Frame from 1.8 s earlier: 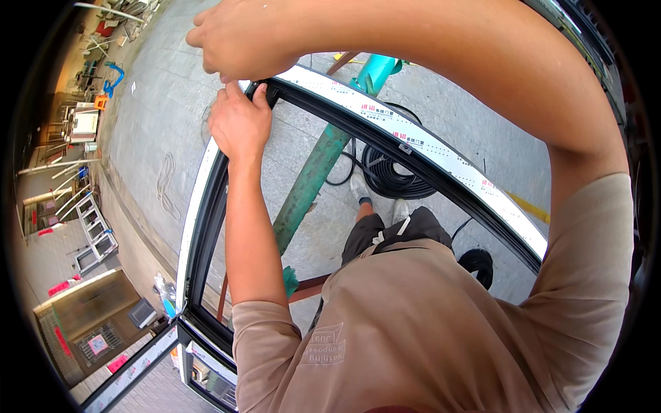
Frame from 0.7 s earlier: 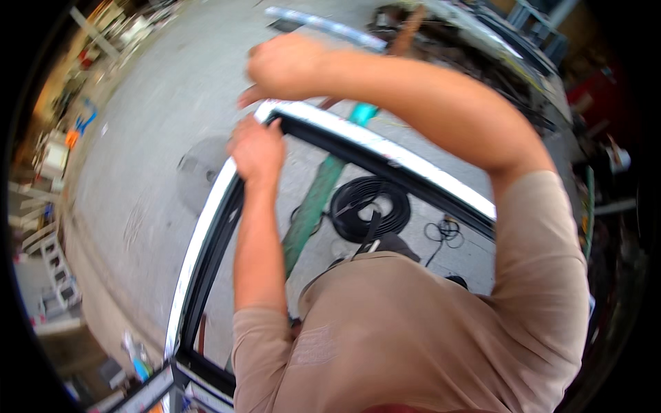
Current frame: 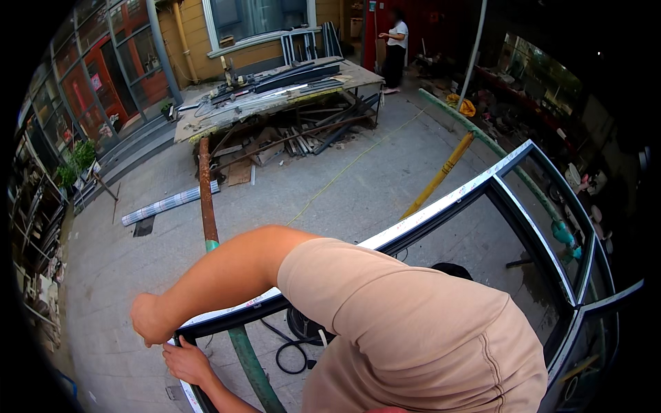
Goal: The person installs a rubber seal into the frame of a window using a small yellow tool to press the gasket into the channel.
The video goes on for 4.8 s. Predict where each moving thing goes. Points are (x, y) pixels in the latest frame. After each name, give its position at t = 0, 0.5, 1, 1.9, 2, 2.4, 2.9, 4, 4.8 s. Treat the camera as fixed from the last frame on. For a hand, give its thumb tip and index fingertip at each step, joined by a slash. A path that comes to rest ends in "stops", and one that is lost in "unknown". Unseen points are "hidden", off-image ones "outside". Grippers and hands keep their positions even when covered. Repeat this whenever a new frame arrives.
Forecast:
yellow T-handle hex key: hidden hidden (166, 338) (163, 327) (155, 324) (159, 323) (156, 318) (159, 313) (159, 313)
left hand: (178, 340)/(168, 348) (180, 338)/(169, 346) (183, 338)/(172, 345) (188, 333)/(180, 342) stops
right hand: (155, 346)/(156, 331) (164, 338)/(156, 326) (167, 334)/(163, 321) (168, 330)/(164, 318) (163, 333)/(163, 318) (169, 324)/(152, 325) (164, 320)/(146, 320) (155, 323)/(153, 305) (169, 319)/(160, 306)

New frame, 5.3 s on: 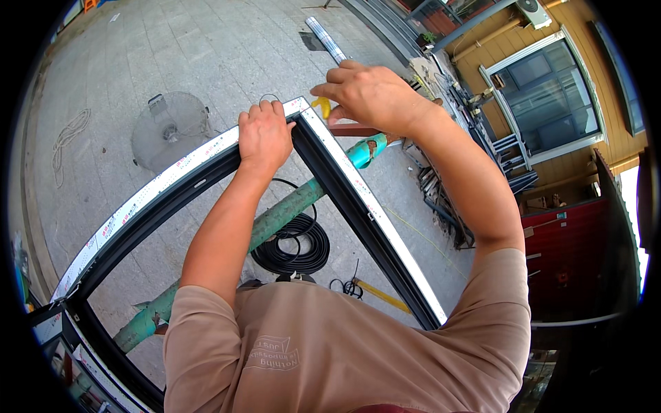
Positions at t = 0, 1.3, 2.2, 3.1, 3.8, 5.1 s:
right hand: (322, 111)/(318, 89) (338, 117)/(324, 96) (308, 111)/(341, 126) (315, 93)/(328, 128) (333, 126)/(332, 95) (322, 91)/(328, 126)

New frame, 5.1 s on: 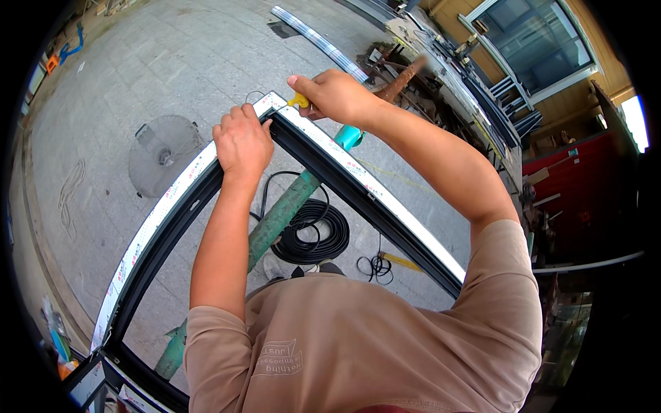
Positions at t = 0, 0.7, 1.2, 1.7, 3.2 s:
yellow T-handle hex key: (299, 100) (364, 86) (364, 112) (351, 106) (325, 90)
left hand: (265, 122)/(248, 118) (265, 122)/(244, 119) (254, 122)/(235, 112) (239, 130)/(226, 104) unknown
right hand: (287, 81)/(305, 114) (365, 81)/(360, 102) (369, 107)/(355, 124) (355, 103)/(340, 120) (331, 84)/(322, 99)

